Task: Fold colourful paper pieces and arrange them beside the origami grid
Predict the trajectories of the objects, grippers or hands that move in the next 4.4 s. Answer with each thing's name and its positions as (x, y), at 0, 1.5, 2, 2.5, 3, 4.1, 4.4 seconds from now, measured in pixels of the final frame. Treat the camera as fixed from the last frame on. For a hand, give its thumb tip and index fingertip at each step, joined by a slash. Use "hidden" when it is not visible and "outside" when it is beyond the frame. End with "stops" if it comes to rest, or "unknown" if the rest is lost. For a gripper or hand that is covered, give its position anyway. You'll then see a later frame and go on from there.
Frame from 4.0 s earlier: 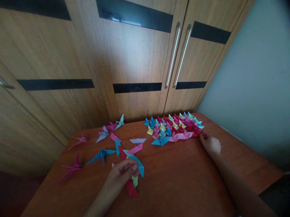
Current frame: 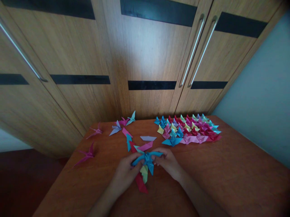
blue origami crane: (147, 157) (150, 163) (149, 161) (149, 161) (149, 159) (150, 162) (150, 161)
left hand: (144, 161)/(148, 160) (148, 162)/(147, 171) (145, 159)/(145, 167) (142, 157)/(139, 172) (147, 158)/(148, 166) (146, 165)/(147, 170) (144, 160)/(145, 168)
right hand: (152, 157)/(150, 158) (154, 160)/(153, 166) (157, 155)/(157, 160) (159, 155)/(160, 163) (158, 152)/(158, 161) (159, 163)/(157, 170) (159, 154)/(157, 167)

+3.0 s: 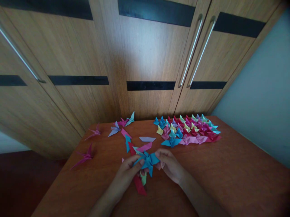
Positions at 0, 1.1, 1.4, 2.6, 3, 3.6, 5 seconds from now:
blue origami crane: (148, 160) (149, 164) (149, 163) (149, 158) (148, 161) (150, 168) (148, 153)
left hand: (146, 160)/(146, 168) (145, 167)/(145, 172) (142, 162)/(144, 170) (143, 160)/(143, 164) (146, 164)/(146, 165) (140, 169)/(142, 172) (146, 162)/(146, 168)
right hand: (156, 153)/(157, 162) (158, 165)/(156, 172) (158, 156)/(156, 169) (156, 152)/(155, 154) (153, 161)/(152, 158) (164, 163)/(160, 164) (154, 154)/(153, 157)

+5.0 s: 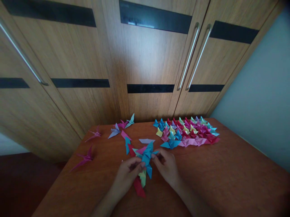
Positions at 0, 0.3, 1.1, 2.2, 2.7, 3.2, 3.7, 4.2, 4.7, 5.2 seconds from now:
blue origami crane: (148, 154) (152, 149) (232, 140) (225, 138) (225, 137) (221, 135) (222, 137) (225, 139) stops
right hand: (153, 155)/(152, 158) (158, 150)/(157, 154) (237, 146)/(239, 146) (228, 142)/(230, 142) (229, 140)/(230, 140) (226, 137)/(227, 138) (227, 139)/(227, 140) (229, 142)/(230, 142) (219, 143)/(220, 141) (214, 142)/(215, 142)

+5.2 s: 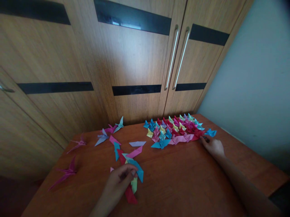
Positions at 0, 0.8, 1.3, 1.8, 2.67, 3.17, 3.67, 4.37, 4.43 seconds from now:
magenta origami crane: (69, 172) (69, 172) (69, 172) (69, 172) (69, 172) (69, 172) (77, 169) (121, 161) (132, 158)
left hand: (137, 171)/(138, 176) (136, 171)/(138, 175) (137, 171)/(138, 175) (137, 171)/(138, 175) (130, 167)/(133, 169) (87, 157)/(85, 149) (88, 166)/(80, 160) (123, 166)/(124, 152) (129, 167)/(132, 152)
right hand: (201, 138)/(202, 137) (213, 135)/(217, 134) (216, 137)/(217, 137) (212, 133)/(212, 133) (174, 148)/(173, 148) (136, 166)/(133, 167) (138, 165)/(134, 167) (138, 159)/(135, 156) (141, 156)/(136, 155)

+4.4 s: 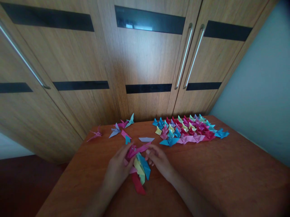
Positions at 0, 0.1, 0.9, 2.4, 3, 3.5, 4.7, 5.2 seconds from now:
magenta origami crane: (133, 151) (143, 150) (145, 150) (145, 157) (146, 160) (146, 156) (157, 143) (235, 141)
left hand: (134, 156)/(135, 143) (140, 157)/(142, 144) (138, 152)/(139, 145) (142, 161)/(145, 163) (143, 160)/(143, 165) (138, 159)/(138, 166) (146, 159)/(147, 161) (144, 155)/(146, 158)
right hand: (148, 151)/(145, 149) (150, 149)/(146, 148) (152, 151)/(152, 147) (148, 159)/(146, 158) (155, 156)/(154, 160) (160, 149)/(161, 156) (164, 148)/(163, 147) (237, 145)/(239, 145)

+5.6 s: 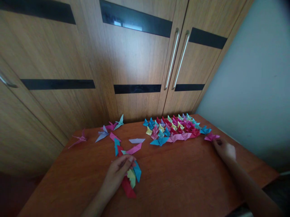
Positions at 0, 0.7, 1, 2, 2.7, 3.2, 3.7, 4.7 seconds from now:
lavender origami crane: (104, 133) (104, 133) (104, 133) (104, 133) (102, 134) (104, 133) (100, 141) (134, 147)
left hand: (134, 158)/(136, 161) (134, 159)/(136, 162) (133, 159)/(135, 163) (116, 153)/(117, 147) (104, 134)/(93, 128) (105, 134)/(100, 129) (99, 141)/(95, 134) (126, 151)/(126, 139)
right hand: (213, 141)/(215, 141) (212, 139)/(213, 138) (212, 138)/(214, 138) (142, 155)/(140, 156) (137, 156)/(135, 160) (137, 155)/(135, 159) (138, 155)/(135, 158) (141, 150)/(138, 152)

